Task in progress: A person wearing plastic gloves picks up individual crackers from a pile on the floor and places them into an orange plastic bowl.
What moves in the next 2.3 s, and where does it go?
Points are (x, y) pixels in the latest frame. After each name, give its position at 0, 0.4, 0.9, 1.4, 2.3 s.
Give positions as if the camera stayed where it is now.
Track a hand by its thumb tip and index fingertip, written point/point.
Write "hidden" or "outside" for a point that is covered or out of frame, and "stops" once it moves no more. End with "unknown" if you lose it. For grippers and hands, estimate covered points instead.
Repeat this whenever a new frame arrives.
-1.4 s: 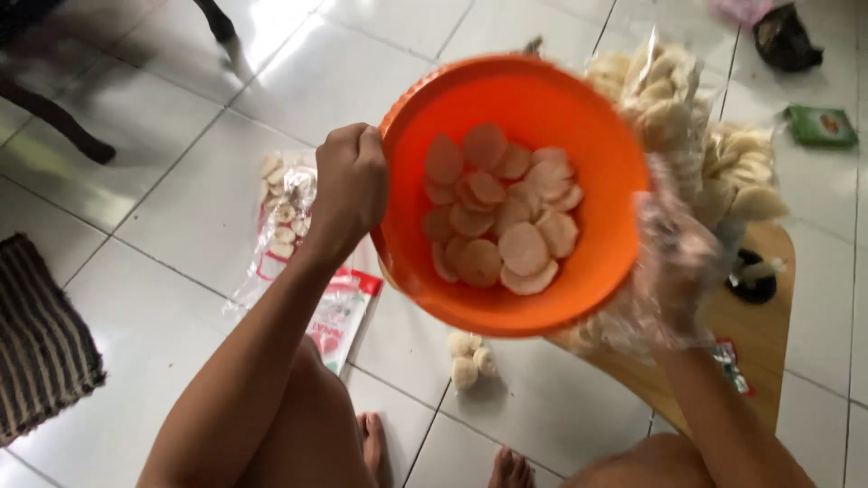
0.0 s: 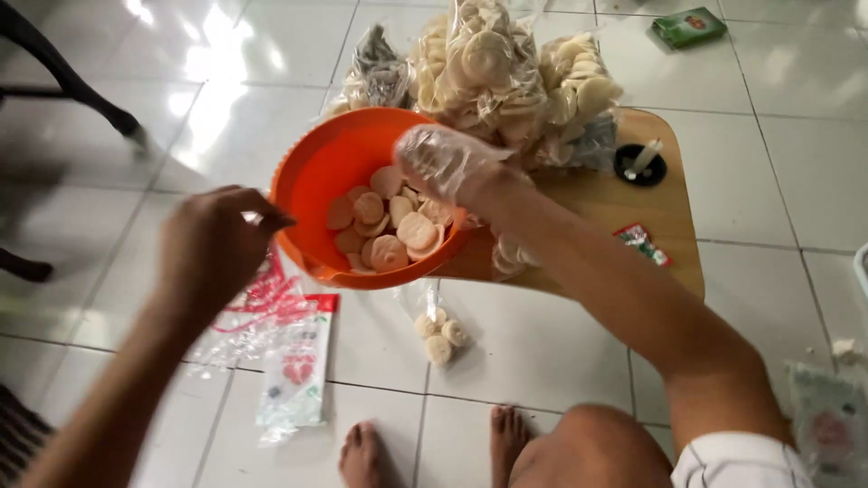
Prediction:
small clear bag of round crackers: (439, 332) (439, 332) (439, 332) (439, 332) (317, 398)
left hand: (274, 222)/(284, 215) (298, 232)/(291, 180) (422, 335)/(426, 319) (448, 261)/(436, 252) (400, 348)/(398, 349)
right hand: (421, 154)/(423, 154) (463, 117)/(463, 112) (443, 318)/(445, 301) (556, 287)/(561, 271) (440, 287)/(464, 320)

